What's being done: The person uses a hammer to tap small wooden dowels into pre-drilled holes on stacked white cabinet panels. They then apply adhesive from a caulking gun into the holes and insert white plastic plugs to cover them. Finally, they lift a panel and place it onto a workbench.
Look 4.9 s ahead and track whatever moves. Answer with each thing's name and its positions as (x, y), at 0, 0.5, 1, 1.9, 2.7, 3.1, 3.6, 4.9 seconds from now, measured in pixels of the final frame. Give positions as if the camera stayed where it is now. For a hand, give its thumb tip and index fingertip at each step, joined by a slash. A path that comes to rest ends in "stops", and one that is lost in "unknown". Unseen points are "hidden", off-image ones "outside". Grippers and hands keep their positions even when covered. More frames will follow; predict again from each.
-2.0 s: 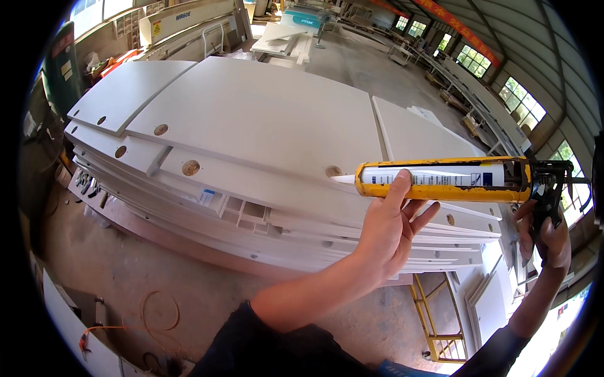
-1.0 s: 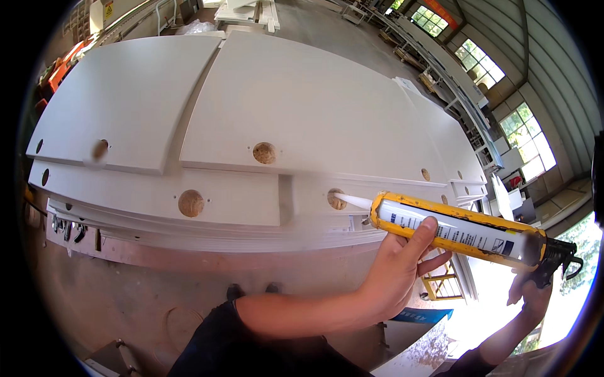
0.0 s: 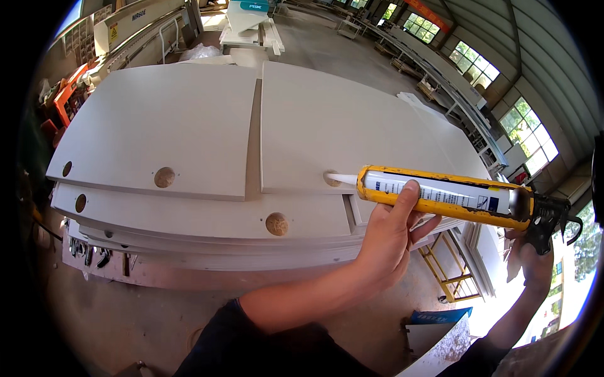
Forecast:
yellow caulking gun: (453, 197) (468, 208) (447, 268) (441, 233) (377, 248) (382, 273) (221, 296) (157, 185)
left hand: (414, 184)/(426, 187) (407, 190)/(425, 195) (363, 254)/(381, 259) (296, 238)/(355, 238) (168, 201)/(210, 214) (98, 195)/(149, 226) (68, 224)/(90, 238) (44, 172)/(57, 175)

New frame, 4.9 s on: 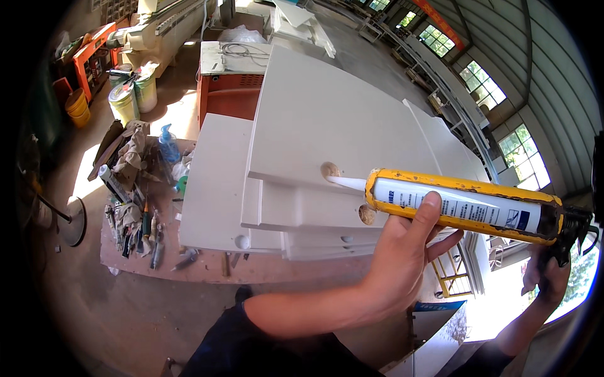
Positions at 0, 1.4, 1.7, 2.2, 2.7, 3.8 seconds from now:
yellow caulking gun: (472, 206) (161, 232) (163, 214) stops
left hand: (432, 194)/(441, 199) (129, 293)/(141, 290) (101, 334)/(109, 334) (109, 316)/(109, 316) (105, 315)/(103, 307) (107, 315)/(105, 307)
right hand: (561, 252)/(544, 234) (183, 275)/(174, 264) (173, 265)/(163, 243) (105, 275)/(109, 265) (128, 253)/(133, 241) (132, 262)/(134, 257)

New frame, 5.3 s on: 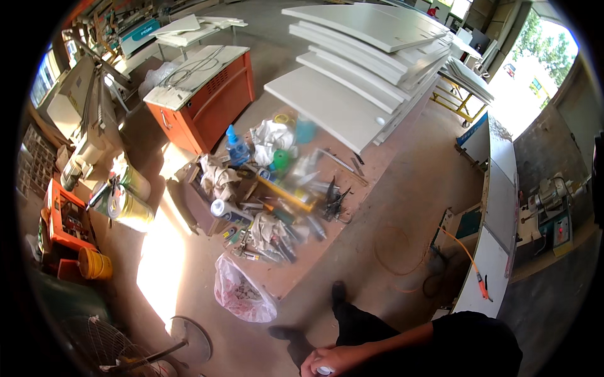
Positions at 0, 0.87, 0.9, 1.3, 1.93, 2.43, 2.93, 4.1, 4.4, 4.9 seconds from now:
handful of white plastic plugs: (324, 370) (416, 221) (416, 217) (419, 185) (457, 140) (467, 117) (466, 97) (453, 83) stops
white plastic plug: hidden hidden hidden (450, 166) (471, 129) (475, 112) (475, 56) (457, 32) (447, 27) (444, 29)
left hand: (309, 351)/(324, 343) (410, 219)/(416, 226) (410, 218)/(416, 225) (420, 196)/(423, 195) (461, 138)/(459, 145) (471, 115)/(470, 124) (467, 94)/(467, 99) (452, 79)/(448, 83) stops
right hand: (314, 367)/(315, 372) (435, 215)/(430, 204) (436, 211)/(431, 199) (433, 173)/(441, 169) (470, 127)/(464, 138) (474, 115)/(472, 117) (475, 59)/(474, 57) (456, 34)/(454, 30) (448, 27)/(446, 26) (443, 29)/(442, 28)

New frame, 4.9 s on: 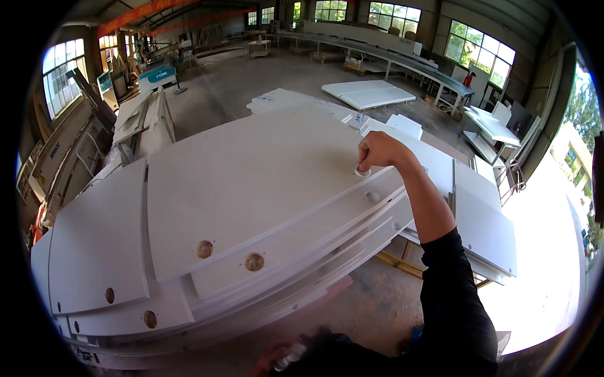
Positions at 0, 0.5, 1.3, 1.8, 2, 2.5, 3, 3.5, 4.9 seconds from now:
handful of white plastic plugs: (291, 355) (291, 358) (287, 358) (291, 362) (289, 361) (287, 364) (287, 363) (287, 362) (284, 367)
white plastic plug: hidden hidden hidden (303, 349) (295, 345) (278, 279) (253, 254) (253, 259) (254, 260)
left hand: (286, 352)/(294, 341) (285, 352)/(295, 346) (283, 354)/(290, 342) (294, 358)/(300, 338) (293, 359)/(301, 341) (294, 359)/(304, 352) (293, 359)/(303, 352) (292, 357)/(302, 350) (292, 362)/(300, 340)
right hand: (363, 170)/(363, 163) (365, 191)/(361, 173) (308, 328)/(299, 315) (303, 356)/(289, 343) (303, 352)/(291, 338) (293, 285)/(280, 276) (273, 258)/(257, 255) (276, 284)/(259, 265) (213, 230)/(220, 227)

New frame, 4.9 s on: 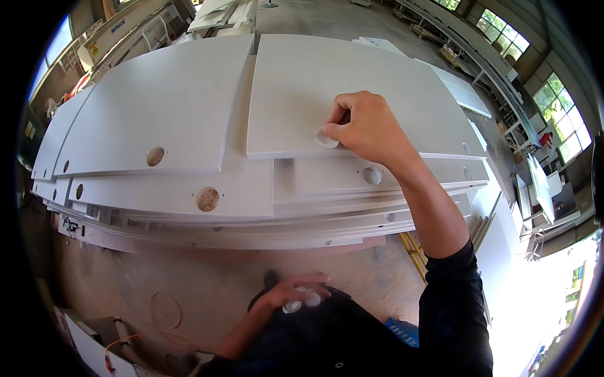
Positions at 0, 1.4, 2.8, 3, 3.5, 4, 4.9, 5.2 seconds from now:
handful of white plastic plugs: (300, 302) (263, 312) (176, 312) (171, 310) (173, 303) (173, 305) (166, 301) (160, 305)
white plastic plug: hidden hidden (228, 200) (218, 195) (211, 197) (205, 199) stops
white plastic plug: hidden hidden hidden hidden hidden hidden (167, 151) (149, 157)
left hand: (312, 299)/(328, 278) (272, 313)/(290, 295) (186, 311)/(202, 303) (179, 309)/(195, 302) (180, 299)/(196, 290) (179, 298)/(194, 280) (171, 297)/(187, 282) (168, 302)/(183, 290)
right hand: (330, 127)/(338, 127) (319, 192)/(322, 168) (242, 219)/(227, 203) (227, 214)/(220, 203) (210, 228)/(213, 210) (176, 297)/(167, 289) (168, 155)/(175, 140) (155, 196)/(155, 164)

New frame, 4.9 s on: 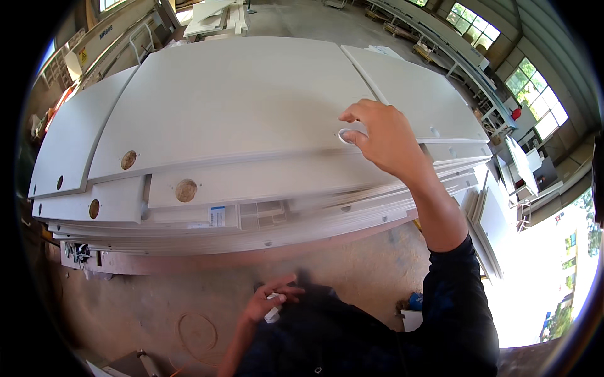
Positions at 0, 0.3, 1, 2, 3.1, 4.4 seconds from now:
handful of white plastic plugs: (274, 308) (265, 316) (249, 331) (173, 318) (167, 311) (159, 318)
left hand: (285, 299)/(292, 279) (279, 308)/(288, 290) (254, 314)/(266, 298) (180, 309)/(200, 306) (173, 303)/(193, 299) (163, 307)/(184, 298)
right hand: (349, 139)/(351, 126) (339, 177)/(345, 145) (263, 323)/(254, 310) (215, 201)/(202, 186) (198, 228)/(212, 189) (134, 162)/(133, 155)

